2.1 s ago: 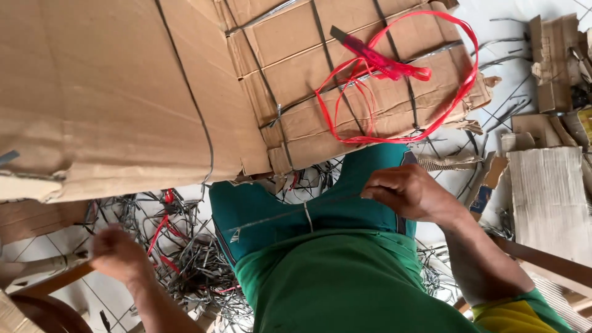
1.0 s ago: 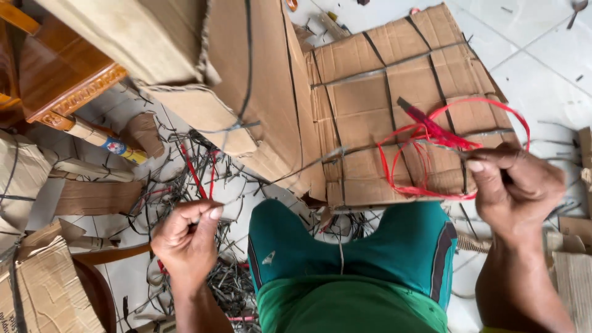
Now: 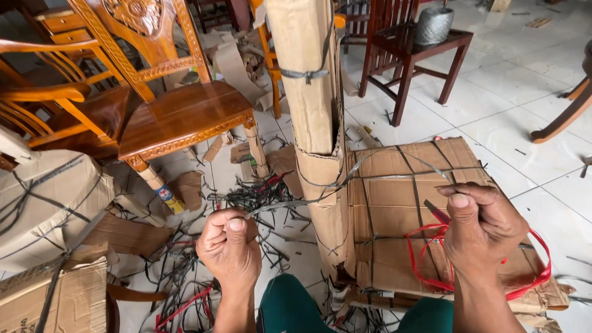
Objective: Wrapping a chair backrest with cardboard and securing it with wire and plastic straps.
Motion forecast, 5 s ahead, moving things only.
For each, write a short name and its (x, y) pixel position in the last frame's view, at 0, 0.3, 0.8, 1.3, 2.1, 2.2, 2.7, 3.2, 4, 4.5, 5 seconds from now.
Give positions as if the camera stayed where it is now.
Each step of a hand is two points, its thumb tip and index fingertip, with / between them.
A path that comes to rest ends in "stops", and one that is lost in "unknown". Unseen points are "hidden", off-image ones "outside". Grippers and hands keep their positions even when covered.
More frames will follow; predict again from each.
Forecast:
grey plastic tying strap: (347, 176) (353, 168) (365, 100) (377, 36) (384, 168) (388, 159) (440, 254) (482, 247) outside outside outside
left hand: (239, 220)/(245, 219) (250, 196)/(253, 206) outside (228, 160)/(231, 162) (409, 131)/(384, 188) (405, 136)/(390, 160) (289, 221)/(308, 244) (317, 209)/(306, 228) outside outside outside/(24, 97)
right hand: (458, 191)/(452, 192) (466, 178)/(457, 177) outside (467, 2)/(466, 23) (410, 174)/(399, 184) (396, 185)/(388, 194) outside outside outside unknown

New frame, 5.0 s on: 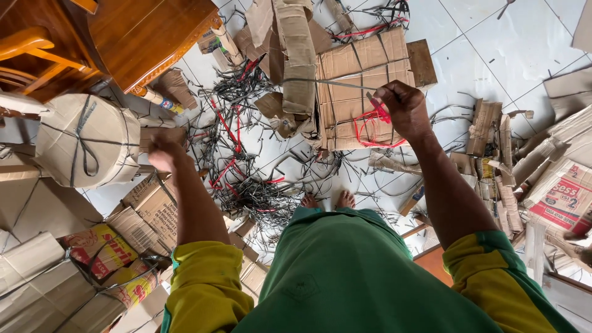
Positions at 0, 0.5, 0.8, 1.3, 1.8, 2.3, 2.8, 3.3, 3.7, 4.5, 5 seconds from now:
grey plastic tying strap: (301, 80) (327, 80) (305, 79) (299, 74) (304, 62) (300, 60) (309, 57) (310, 56) (308, 58) (302, 88) (295, 86)
left hand: (157, 134)/(168, 136) (232, 99)/(235, 89) (275, 92)/(271, 69) (285, 114)/(276, 88) (288, 116)/(281, 96) (286, 104)/(285, 82) (301, 125)/(288, 108) (307, 109)/(306, 93) (322, 111)/(319, 88) (313, 111)/(316, 111) (306, 91)/(304, 103)
right hand: (377, 88)/(374, 96) (355, 93)/(354, 103) (343, 91)/(341, 100) (320, 99)/(319, 97) (301, 113)/(310, 72) (307, 112)/(310, 67) (331, 106)/(331, 88) (328, 106)/(329, 84) (326, 109)/(327, 96) (320, 105)/(300, 81) (313, 95)/(298, 87)

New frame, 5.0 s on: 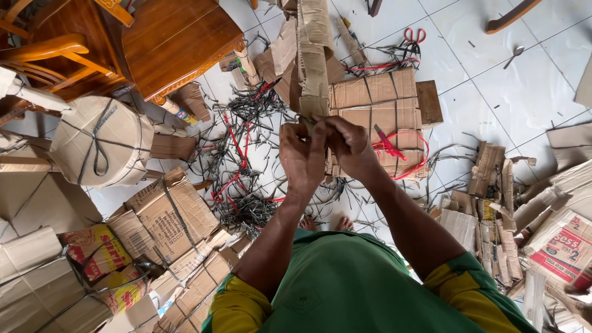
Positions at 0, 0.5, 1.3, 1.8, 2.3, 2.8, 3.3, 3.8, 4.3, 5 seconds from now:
grey plastic tying strap: (308, 118) (305, 125) (310, 124) (315, 129) (311, 132) (271, 132) (302, 125) (301, 117) (319, 121) (328, 122)
left hand: (318, 124)/(314, 133) (309, 129)/(291, 114) (299, 133)/(306, 142) (302, 140)/(309, 149) (310, 162)/(306, 145) (282, 186)/(283, 181) (282, 168)/(285, 172) (294, 163)/(294, 165) (302, 158)/(303, 158) (301, 160)/(307, 158)
right hand: (323, 128)/(310, 120) (320, 125)/(308, 117) (323, 125)/(319, 117) (336, 130)/(335, 136) (351, 134)/(353, 141) (345, 134)/(346, 140) (329, 149)/(329, 153) (329, 147)/(328, 152) (335, 153)/(333, 159) (342, 154)/(339, 160)

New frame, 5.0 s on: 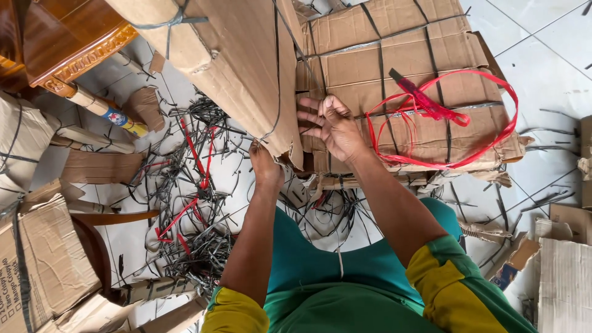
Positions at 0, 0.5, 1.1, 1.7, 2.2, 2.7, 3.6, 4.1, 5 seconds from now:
grey plastic tying strap: (292, 39) (282, 51) (305, 79) (301, 102) (286, 105) (302, 106) (300, 90) (328, 106) (282, 124)
left hand: (260, 141)/(273, 138) (258, 158)/(272, 166) (261, 162)/(277, 169) (288, 171)/(301, 182) (314, 187)/(327, 199) (312, 187)/(325, 201) (320, 184)/(333, 197) (311, 184)/(326, 196) (284, 182)/(303, 195)
right hand: (327, 98)/(321, 115) (307, 110)/(303, 124) (319, 127)/(322, 138) (334, 193)/(333, 194) (335, 214)/(332, 213) (324, 194)/(317, 202) (345, 193)/(347, 174) (349, 187)/(345, 197) (330, 188)/(320, 186)

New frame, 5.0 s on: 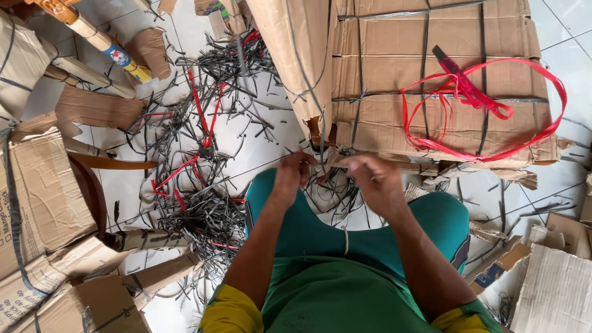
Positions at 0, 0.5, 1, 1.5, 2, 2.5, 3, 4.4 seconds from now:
grey plastic tying strap: (308, 83) (306, 84) (310, 86) (308, 82) (304, 85) (303, 84) (290, 78) (282, 70)
left hand: (297, 148)/(314, 164) (265, 142)/(282, 152) (270, 173)/(269, 158) (281, 168)/(283, 161) (296, 166)/(300, 167) (271, 126)/(277, 124) (300, 117)/(305, 116) (303, 112)/(294, 99)
right hand: (352, 160)/(341, 157) (297, 182)/(294, 178) (299, 179)/(300, 183) (313, 163)/(313, 165) (318, 160)/(318, 161) (370, 129)/(366, 136) (371, 128)/(368, 136) (375, 126)/(371, 136)

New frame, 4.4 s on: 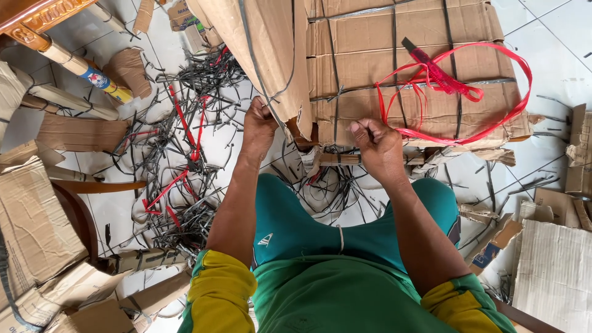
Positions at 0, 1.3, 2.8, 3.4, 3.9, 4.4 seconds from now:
grey plastic tying strap: (259, 79) (247, 77) (265, 87) (279, 86) (272, 83) (262, 83)
left hand: (286, 117)/(275, 105) (292, 113)/(276, 97) (264, 166)/(257, 153) (267, 159)/(276, 159) (247, 138)/(252, 136) (252, 120)/(256, 118)
right hand: (355, 123)/(352, 133) (356, 121)/(353, 134) (290, 164)/(283, 160) (292, 156)/(282, 156) (325, 152)/(317, 154) (382, 112)/(371, 110)

